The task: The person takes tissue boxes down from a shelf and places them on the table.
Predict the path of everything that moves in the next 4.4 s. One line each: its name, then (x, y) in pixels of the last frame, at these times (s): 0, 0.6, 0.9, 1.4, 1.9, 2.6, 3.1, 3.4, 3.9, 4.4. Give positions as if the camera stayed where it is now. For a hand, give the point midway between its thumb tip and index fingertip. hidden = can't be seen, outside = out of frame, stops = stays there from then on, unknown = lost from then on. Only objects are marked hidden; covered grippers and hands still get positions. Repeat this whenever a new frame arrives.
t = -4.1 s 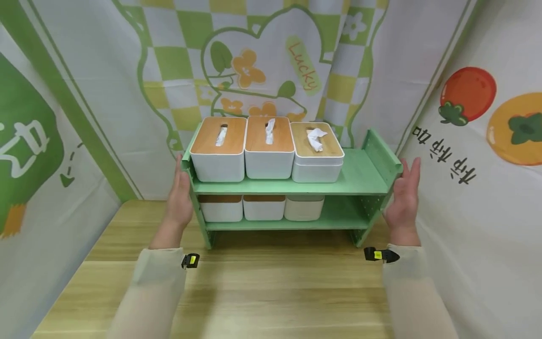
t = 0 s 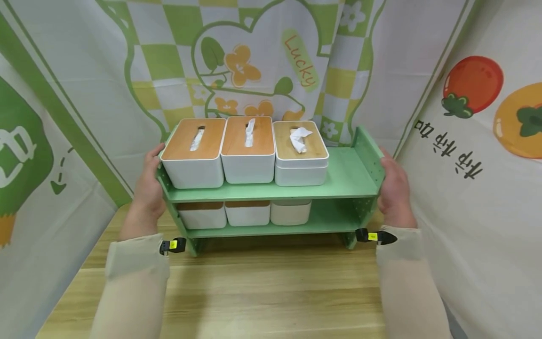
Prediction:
green two-tier shelf: (271, 196) (261, 197) (253, 197) (242, 196) stops
white tissue box with pale bamboo lid: (301, 152) (301, 152) (301, 152) (301, 152) (301, 152) (301, 152) (301, 152) (301, 152) (301, 152) (262, 153)
left hand: (156, 149) (144, 151) (135, 151) (121, 150) unknown
right hand: (370, 150) (360, 151) (353, 151) (341, 150) (340, 149) (341, 149) (340, 149) (340, 147) (320, 142) (268, 153)

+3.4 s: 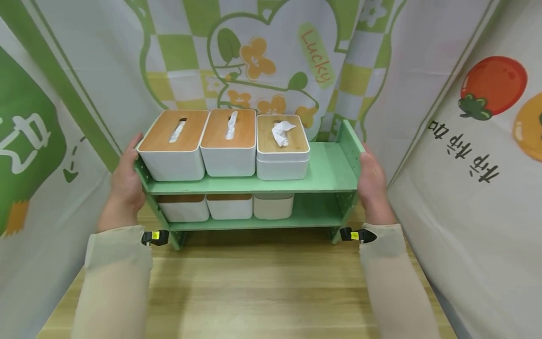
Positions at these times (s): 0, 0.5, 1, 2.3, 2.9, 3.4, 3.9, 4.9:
white tissue box with pale bamboo lid: (283, 146) (283, 146) (280, 147) (284, 153) (285, 156) (287, 160) (287, 162) (290, 169)
right hand: (354, 146) (335, 139) (281, 148) (279, 164) (281, 159) (282, 166) (286, 168) (313, 170)

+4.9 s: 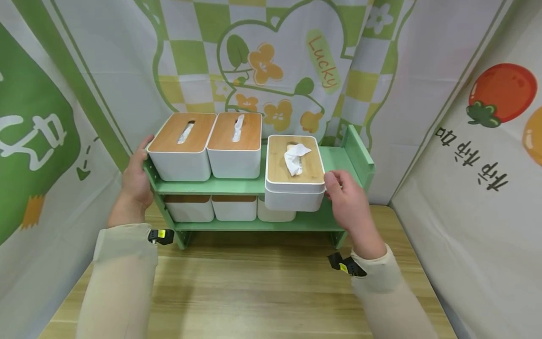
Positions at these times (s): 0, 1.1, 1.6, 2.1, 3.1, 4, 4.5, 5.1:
white tissue box with pale bamboo lid: (295, 171) (296, 177) (297, 177) (298, 180) (299, 184) (301, 194) (306, 210) (311, 229)
right hand: (318, 173) (313, 181) (309, 183) (308, 181) (308, 185) (311, 196) (317, 210) (321, 231)

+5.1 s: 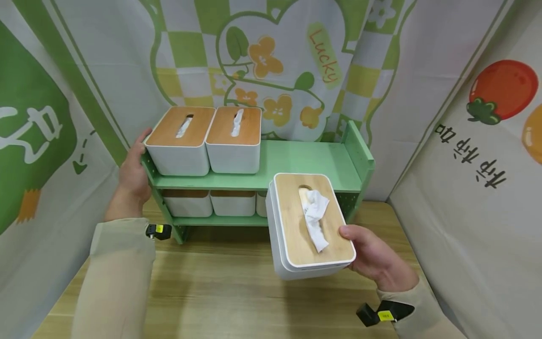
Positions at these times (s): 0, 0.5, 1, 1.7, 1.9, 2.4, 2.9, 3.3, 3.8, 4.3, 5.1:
white tissue box with pale bamboo lid: (310, 225) (312, 236) (317, 250) (326, 261) (328, 263) (330, 269) (330, 270) (331, 269) (331, 269) (331, 268) (342, 273)
right hand: (320, 227) (320, 242) (321, 254) (332, 264) (334, 265) (334, 272) (334, 273) (340, 271) (335, 258) (302, 267) (315, 271)

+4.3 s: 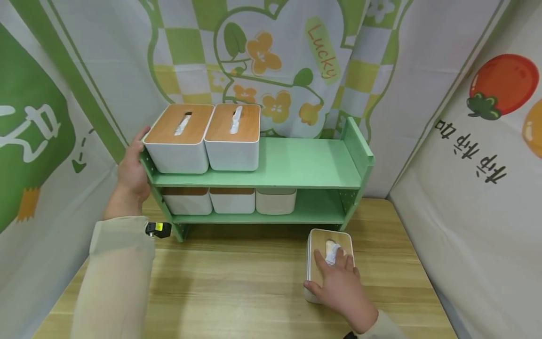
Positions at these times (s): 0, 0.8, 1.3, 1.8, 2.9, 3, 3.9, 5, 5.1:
white tissue box with pale bamboo lid: (330, 266) (342, 270) (353, 269) (369, 267) (395, 255) (397, 255) (403, 249) stops
right hand: (302, 265) (315, 268) (325, 267) (340, 264) (369, 251) (370, 250) (378, 245) stops

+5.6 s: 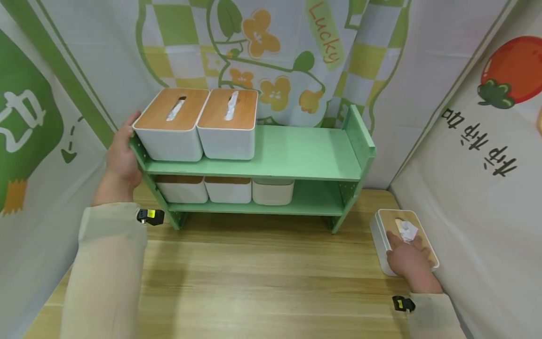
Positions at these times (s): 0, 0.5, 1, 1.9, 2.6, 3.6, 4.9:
white tissue box with orange wooden lid: (228, 122) (228, 122) (228, 122) (228, 122) (228, 122) (228, 123) (237, 131)
right hand: (379, 239) (379, 240) (380, 239) (370, 210) (300, 177) (231, 141) (232, 142)

